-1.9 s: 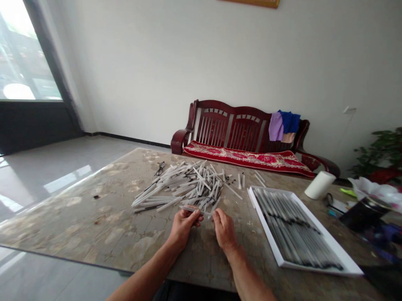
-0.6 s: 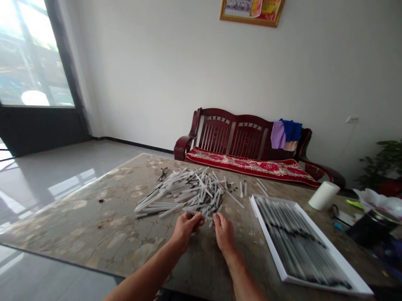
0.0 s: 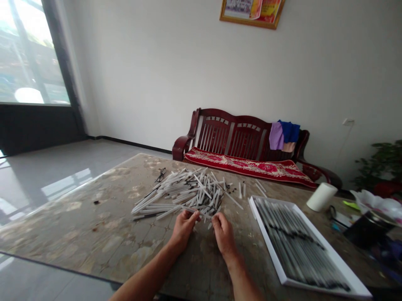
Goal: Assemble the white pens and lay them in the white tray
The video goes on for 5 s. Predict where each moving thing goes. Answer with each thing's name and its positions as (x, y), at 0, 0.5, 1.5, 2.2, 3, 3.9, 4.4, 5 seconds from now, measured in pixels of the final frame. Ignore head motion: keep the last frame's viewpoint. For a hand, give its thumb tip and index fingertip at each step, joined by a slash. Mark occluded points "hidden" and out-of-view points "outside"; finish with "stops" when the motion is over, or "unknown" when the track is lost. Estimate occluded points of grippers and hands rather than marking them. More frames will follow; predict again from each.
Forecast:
white pen barrel: (200, 215) (200, 215) (197, 212) (194, 211) (191, 210) (199, 213) (200, 214) (216, 214)
small black pen cap: hidden hidden hidden hidden (228, 209) (213, 217) (213, 219) hidden
left hand: (200, 210)/(198, 217) (201, 213)/(199, 218) (198, 213)/(200, 213) (206, 233)/(212, 238) (193, 210)/(194, 209) (196, 209)/(195, 211) (199, 211)/(197, 213) (209, 222)/(207, 214)
right hand: (213, 215)/(212, 224) (213, 215)/(210, 227) (218, 202)/(212, 202) (215, 213)/(212, 213) (226, 211)/(224, 210) (215, 218)/(211, 217) (213, 219)/(212, 218) (230, 207)/(227, 207)

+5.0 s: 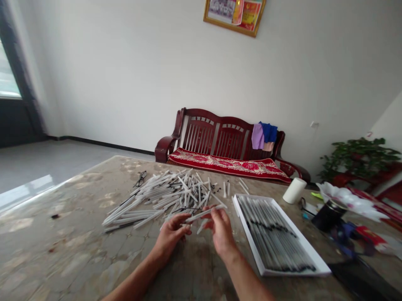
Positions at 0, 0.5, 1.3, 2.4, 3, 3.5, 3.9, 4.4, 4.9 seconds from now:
white pen barrel: (200, 216) (265, 226) hidden hidden hidden hidden hidden hidden hidden
white pen barrel: (202, 227) (202, 227) (202, 227) (175, 214) (169, 214) stops
thin black ink refill: hidden hidden hidden (203, 217) (205, 215) (208, 212) (203, 214) (194, 210) (189, 210)
left hand: (192, 225)/(191, 217) (195, 228)/(196, 226) (194, 231)/(196, 237) (185, 215)/(184, 218) (178, 211)/(177, 216) (177, 210)/(173, 215) (179, 211)/(176, 214) (177, 211)/(175, 212) (182, 212)/(179, 210)
right hand: (213, 207)/(210, 208) (268, 230)/(275, 234) (218, 224)/(211, 225) (207, 217)/(205, 222) (213, 216)/(207, 217) (210, 211)/(209, 211) (208, 213)/(207, 213) (201, 215)/(198, 210) (202, 215)/(199, 215)

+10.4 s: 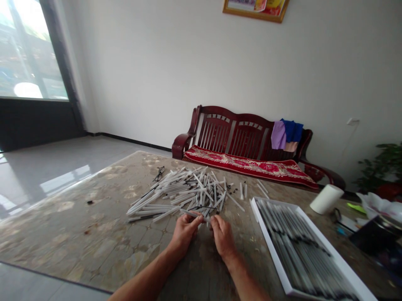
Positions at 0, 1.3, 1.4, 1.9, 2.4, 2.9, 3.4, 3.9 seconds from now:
white pen barrel: (197, 216) (195, 213) (195, 213) (189, 210) (196, 213) (200, 215) (230, 211) hidden
small black pen cap: hidden hidden hidden (218, 210) (213, 214) (213, 218) hidden hidden
right hand: (211, 216)/(210, 228) (229, 202)/(223, 202) (229, 203)/(225, 204) (216, 215)/(215, 211) (214, 217)/(210, 216) (209, 220)/(209, 220) (244, 205)/(241, 206) unknown

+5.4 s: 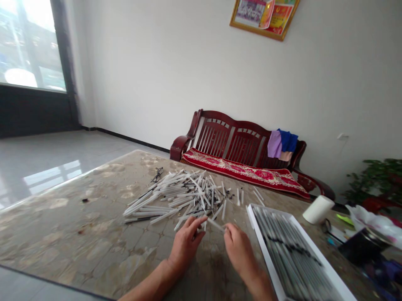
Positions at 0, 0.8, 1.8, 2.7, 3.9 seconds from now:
white pen barrel: (215, 224) (186, 214) (183, 214) (188, 213) (190, 215)
thin black ink refill: hidden (222, 200) (222, 210) (209, 212) hidden
left hand: (203, 232)/(208, 221) (194, 213)/(193, 216) (191, 211)/(192, 215) (191, 211)/(190, 213) (196, 214)/(196, 214)
right hand: (228, 228)/(221, 229) (220, 205)/(217, 204) (217, 213)/(215, 213) (204, 219)/(208, 208) (229, 222)/(224, 218)

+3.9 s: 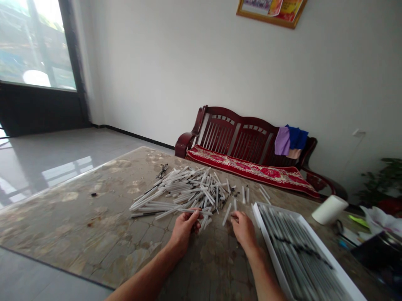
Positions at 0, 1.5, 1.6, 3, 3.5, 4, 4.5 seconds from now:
white pen barrel: (194, 212) (197, 212) (197, 213) (196, 212) (198, 212) (200, 214) (202, 215)
right hand: (235, 219)/(229, 215) (220, 214)/(218, 213) (219, 214)/(218, 213) (217, 216)/(217, 214) (214, 217)/(217, 215) (215, 219)/(215, 218) (214, 219)/(213, 219)

